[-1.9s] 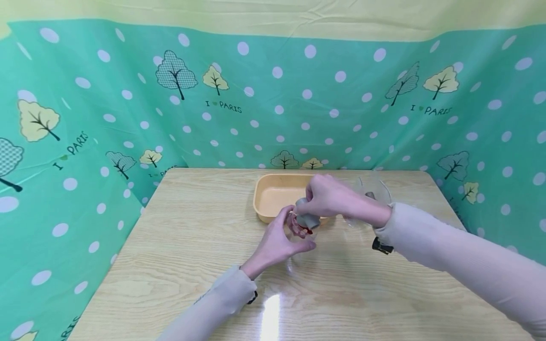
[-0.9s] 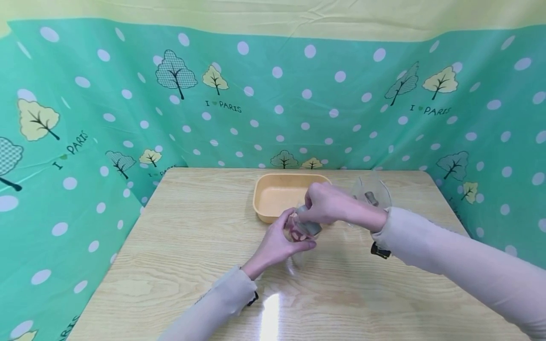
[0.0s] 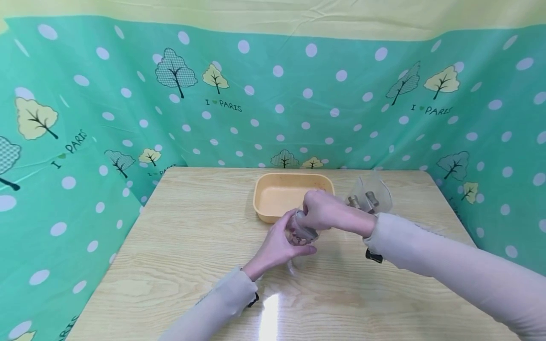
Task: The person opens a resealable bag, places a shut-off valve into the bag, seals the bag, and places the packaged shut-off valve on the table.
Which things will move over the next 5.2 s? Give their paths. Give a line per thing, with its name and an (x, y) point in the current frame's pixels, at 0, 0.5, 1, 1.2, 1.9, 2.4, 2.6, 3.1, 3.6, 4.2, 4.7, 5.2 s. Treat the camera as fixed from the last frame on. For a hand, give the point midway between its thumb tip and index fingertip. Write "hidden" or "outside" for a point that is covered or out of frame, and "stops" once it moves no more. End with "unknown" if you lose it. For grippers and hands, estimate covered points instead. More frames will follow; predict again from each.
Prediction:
gray shut-off valve with red handwheel: (302, 228) (301, 230) (300, 230) (299, 230) (299, 233) (299, 237) (300, 238) (299, 239) (296, 236) (298, 239) (300, 245) (304, 252)
left hand: (307, 230) (307, 230) (309, 228) (310, 228) (306, 233) (309, 236) (309, 236) (309, 237) (302, 226) (297, 215) (293, 222) (292, 241)
right hand: (305, 221) (303, 219) (301, 221) (300, 223) (300, 224) (300, 229) (300, 230) (297, 231) (306, 226) (314, 249) (322, 241) (328, 239)

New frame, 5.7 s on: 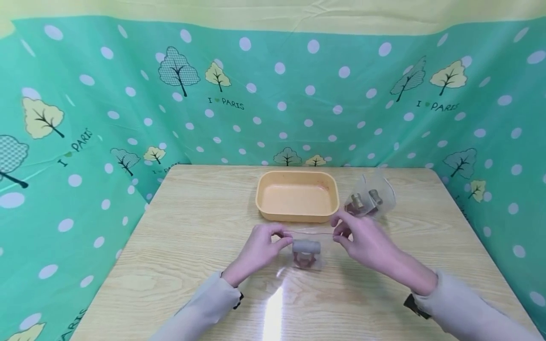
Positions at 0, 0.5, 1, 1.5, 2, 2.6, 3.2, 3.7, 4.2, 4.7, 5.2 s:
right hand: (332, 235) (331, 233) (312, 227) (289, 236) (285, 236) (292, 236) (295, 236) (301, 238) (298, 238) (304, 238) (306, 239)

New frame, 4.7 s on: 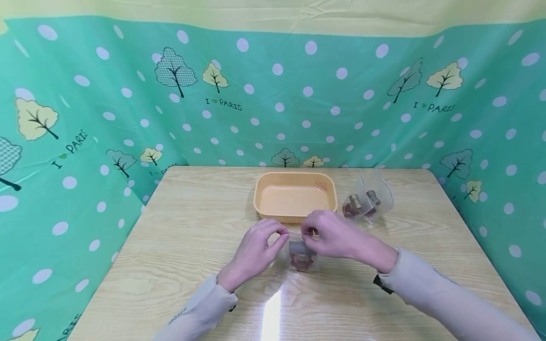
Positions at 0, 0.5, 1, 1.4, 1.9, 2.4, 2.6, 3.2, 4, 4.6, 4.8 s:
gray shut-off valve with red handwheel: (301, 255) (301, 254) (301, 254) (302, 253) (301, 253) (301, 253) (301, 254) (301, 252) (300, 252) (308, 252) (314, 252)
clear resealable plastic bag: (302, 252) (302, 252) (302, 251) (302, 252) (301, 251) (301, 251) (301, 251) (302, 250) (301, 250) (308, 250) (314, 249)
right hand: (303, 240) (305, 241) (307, 240) (307, 240) (310, 240) (316, 241) (319, 243) (309, 239) (301, 240) (310, 240) (316, 239)

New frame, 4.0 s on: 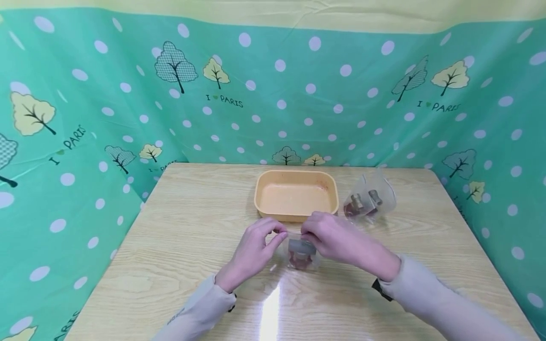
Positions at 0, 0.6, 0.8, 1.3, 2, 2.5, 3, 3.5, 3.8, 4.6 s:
gray shut-off valve with red handwheel: (301, 252) (309, 252) (316, 252) (337, 252) (368, 253) (393, 247) (407, 236) (408, 220) (402, 210) (398, 201)
clear resealable plastic bag: (302, 250) (309, 250) (316, 249) (338, 249) (369, 249) (394, 244) (407, 233) (408, 217) (403, 208) (398, 199)
left hand: (284, 236) (281, 233) (280, 233) (278, 233) (275, 233) (273, 231) (272, 228) (270, 226) stops
right hand: (302, 240) (312, 240) (318, 240) (342, 241) (378, 242) (406, 232) (421, 220) (422, 203) (415, 195) (412, 188)

